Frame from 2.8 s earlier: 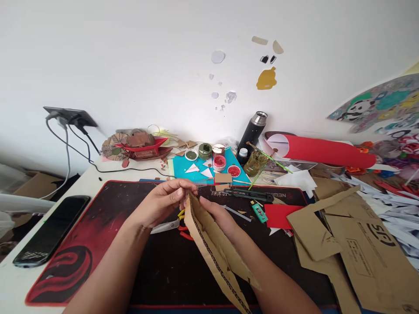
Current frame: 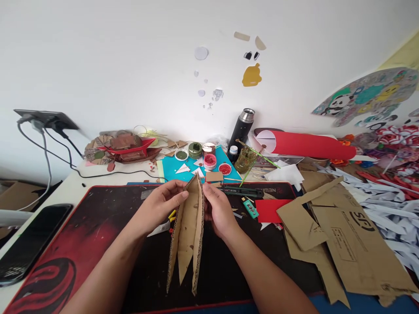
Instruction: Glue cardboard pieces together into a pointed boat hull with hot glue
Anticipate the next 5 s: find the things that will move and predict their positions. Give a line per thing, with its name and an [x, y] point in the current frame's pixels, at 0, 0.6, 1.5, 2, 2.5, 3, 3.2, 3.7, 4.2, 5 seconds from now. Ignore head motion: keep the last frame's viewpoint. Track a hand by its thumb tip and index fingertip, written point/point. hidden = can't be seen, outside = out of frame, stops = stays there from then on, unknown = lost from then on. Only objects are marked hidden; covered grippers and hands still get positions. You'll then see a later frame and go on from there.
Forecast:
pointed cardboard boat hull: [189, 227] [188, 228] [189, 227] [188, 227] [188, 220] [187, 214] [184, 213] [187, 212] [186, 206] [178, 196]
left hand: [191, 191]/[191, 191] [193, 192]/[190, 191] [194, 192]/[190, 190] [192, 190]/[190, 189] [189, 187]/[188, 186] [183, 182]/[180, 181] [181, 180]/[181, 180] [183, 184]/[188, 183] [173, 181]/[182, 177] [159, 173]/[167, 168]
right hand: [201, 182]/[199, 196] [201, 182]/[200, 197] [200, 182]/[196, 193] [202, 182]/[202, 198] [198, 185]/[198, 200] [196, 188]/[192, 202] [190, 193]/[190, 206] [191, 194]/[194, 206] [199, 187]/[193, 199] [192, 196]/[196, 207]

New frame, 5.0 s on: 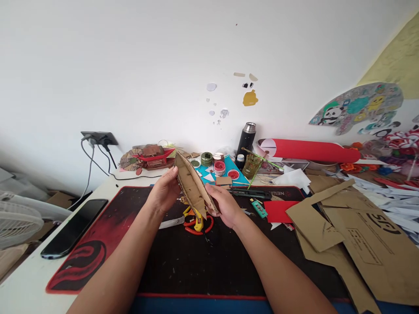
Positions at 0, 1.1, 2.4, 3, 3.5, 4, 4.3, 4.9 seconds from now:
pointed cardboard boat hull: [193, 186] [185, 184] [185, 176] [181, 177] [180, 177] [191, 173] [196, 171] [191, 176]
left hand: [180, 166]/[185, 166] [182, 169]/[188, 172] [194, 179]/[191, 171] [190, 173]/[184, 168] [186, 169]/[182, 167] [168, 160]/[175, 162] [167, 163]/[161, 167] [162, 159]/[163, 174]
right hand: [205, 183]/[208, 198] [199, 186]/[197, 195] [192, 198]/[195, 205] [196, 191]/[197, 199] [196, 188]/[199, 200] [202, 183]/[203, 195] [207, 179]/[207, 192] [202, 184]/[203, 195]

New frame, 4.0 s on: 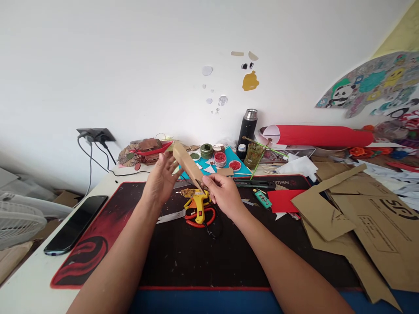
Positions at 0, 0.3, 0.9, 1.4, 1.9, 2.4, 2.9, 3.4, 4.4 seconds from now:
pointed cardboard boat hull: [189, 165] [194, 163] [189, 167] [181, 175] [188, 184] [186, 181] [155, 153] [194, 178] [193, 188]
left hand: [164, 152]/[172, 154] [163, 155]/[158, 160] [157, 151]/[160, 167] [154, 151]/[165, 156] [184, 174]/[188, 167] [180, 175]/[181, 176] [159, 155]/[148, 157] [189, 170]/[183, 169] unknown
right hand: [201, 174]/[203, 187] [206, 170]/[207, 184] [200, 175]/[203, 188] [195, 186]/[196, 195] [194, 194]/[197, 196] [200, 184]/[199, 179] [202, 177]/[202, 173] [194, 181]/[197, 186] [198, 176]/[201, 192]

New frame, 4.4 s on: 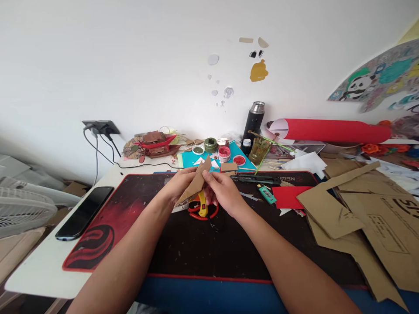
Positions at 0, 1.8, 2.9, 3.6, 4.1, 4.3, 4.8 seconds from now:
pointed cardboard boat hull: [196, 181] [190, 173] [190, 159] [176, 156] [177, 156] [177, 156] [172, 155]
right hand: [202, 169]/[204, 186] [198, 172]/[204, 184] [196, 177]/[199, 185] [195, 183]/[196, 189] [197, 183]/[202, 193] [197, 184]/[202, 195] [196, 186]/[196, 195]

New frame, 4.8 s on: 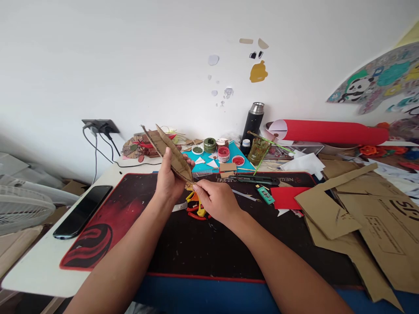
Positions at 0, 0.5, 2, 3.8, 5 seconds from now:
pointed cardboard boat hull: [172, 154] [169, 153] [175, 160] [162, 155] [149, 153]
yellow hot glue gun: [200, 207] [200, 207] [200, 207] [200, 207] [194, 193]
left hand: [167, 144]/[180, 150] [168, 145]/[179, 149] [169, 148]/[182, 153] [152, 145]/[169, 148] [137, 143]/[152, 142]
right hand: [194, 186]/[195, 194] [191, 187]/[194, 190] [187, 191]/[191, 201] [199, 176]/[197, 188] [200, 200]/[208, 206]

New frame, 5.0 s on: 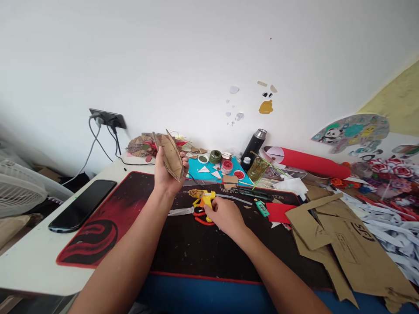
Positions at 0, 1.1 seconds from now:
pointed cardboard boat hull: [171, 156] [177, 162]
yellow hot glue gun: [206, 198] [224, 187]
left hand: [161, 146]/[176, 147] [168, 152]/[184, 154]
right hand: [206, 206]/[212, 212] [222, 189]/[213, 200]

